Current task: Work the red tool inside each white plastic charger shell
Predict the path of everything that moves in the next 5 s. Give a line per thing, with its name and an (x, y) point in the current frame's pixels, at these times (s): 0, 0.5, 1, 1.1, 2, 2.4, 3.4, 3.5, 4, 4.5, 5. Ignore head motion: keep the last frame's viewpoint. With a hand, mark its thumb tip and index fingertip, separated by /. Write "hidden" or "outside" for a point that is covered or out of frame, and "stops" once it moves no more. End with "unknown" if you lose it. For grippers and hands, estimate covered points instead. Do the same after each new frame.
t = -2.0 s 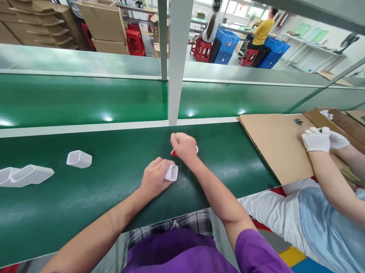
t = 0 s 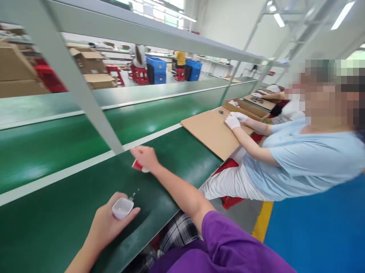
red tool: (137, 165) (168, 176) (169, 179) (168, 180) (168, 180) (166, 181) (117, 217) (107, 240) (104, 237) (111, 227) (108, 240)
white plastic charger shell: (122, 208) (59, 253) (62, 241) (48, 235) (0, 240) stops
white plastic charger shell: outside outside outside outside outside outside (109, 233) (105, 237) (103, 248) (106, 242) (104, 249)
left hand: (136, 202)/(125, 203) (62, 246)/(76, 227) (87, 229)/(65, 229) (70, 225)/(46, 227) outside outside (120, 233)/(117, 219) (119, 231)/(117, 218) (115, 238)/(116, 228) (114, 243)/(115, 218) (115, 241)/(118, 225)
right hand: (128, 151)/(137, 160) (155, 162)/(165, 167) (155, 168)/(165, 170) (155, 169)/(165, 171) (155, 171)/(164, 172) (152, 170)/(165, 175) (88, 202)/(115, 208) (88, 207)/(117, 210) (83, 213)/(108, 215) (91, 204)/(113, 209) (84, 209)/(109, 211)

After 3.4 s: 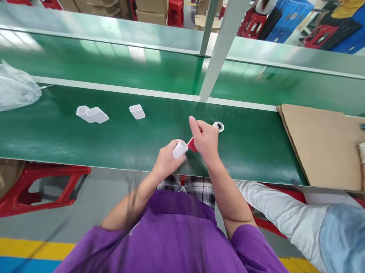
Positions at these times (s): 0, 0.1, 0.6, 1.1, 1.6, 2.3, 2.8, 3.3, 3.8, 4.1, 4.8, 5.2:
red tool: (192, 144) (181, 152) (175, 150) (181, 147) (178, 153) (193, 147) (170, 162) (199, 142) (204, 149) stops
white plastic charger shell: (180, 149) (177, 150) (173, 155) (175, 153) (173, 156) (174, 153) (174, 158) (173, 163) (152, 142) (138, 126) (127, 120) (127, 120)
white plastic charger shell: (98, 115) (98, 115) (98, 115) (98, 115) (98, 115) (98, 115) (98, 115) (98, 115) (98, 115) (98, 115) (107, 122) (132, 138)
white plastic charger shell: (84, 113) (84, 113) (84, 113) (84, 113) (84, 113) (84, 113) (84, 113) (84, 113) (84, 113) (84, 113) (92, 120) (117, 139)
left hand: (184, 155)/(185, 146) (183, 154)/(184, 145) (179, 155)/(180, 151) (178, 157)/(182, 145) (178, 157)/(182, 150) (181, 156)/(179, 148) (178, 161)/(177, 152) (177, 162)/(176, 155) (157, 143)/(153, 135) (141, 130)/(136, 122) (110, 125)/(92, 109) (139, 141)/(115, 149)
right hand: (183, 120)/(194, 138) (181, 124)/(193, 140) (172, 126)/(183, 139) (177, 124)/(188, 138) (174, 124)/(186, 137) (186, 123)/(198, 139) (173, 129)/(185, 144) (196, 121)/(205, 135) (201, 129)/(211, 141) (198, 131)/(209, 143) stops

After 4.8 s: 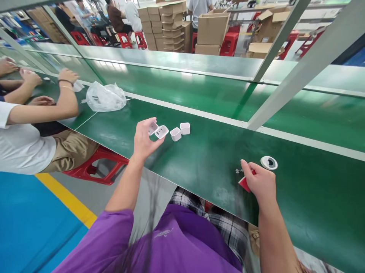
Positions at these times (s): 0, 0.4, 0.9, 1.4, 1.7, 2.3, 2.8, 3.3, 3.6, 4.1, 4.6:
white plastic charger shell: (161, 132) (181, 152) (186, 152) (189, 151) (189, 151) (189, 151) (189, 151) (189, 151) (191, 151) (191, 155) (168, 145)
white plastic charger shell: (152, 128) (169, 150) (178, 148) (174, 153) (172, 157) (167, 152) (167, 144) (161, 140) stops
left hand: (162, 134)/(156, 120) (183, 155)/(169, 159) (185, 158)/(179, 139) (182, 155)/(176, 142) (181, 162)/(173, 147) (167, 161)/(170, 147) (170, 149)/(167, 140) (193, 156)/(183, 144) (194, 154)/(190, 144) (195, 159)/(190, 146) (170, 150)/(165, 140)

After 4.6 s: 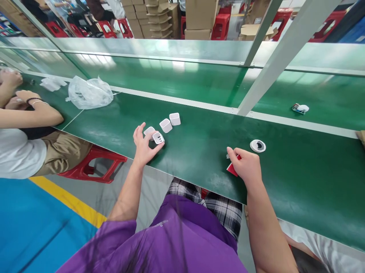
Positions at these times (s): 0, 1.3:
white plastic charger shell: (166, 125) (174, 128)
left hand: (162, 143)/(156, 133) (179, 131)/(179, 125)

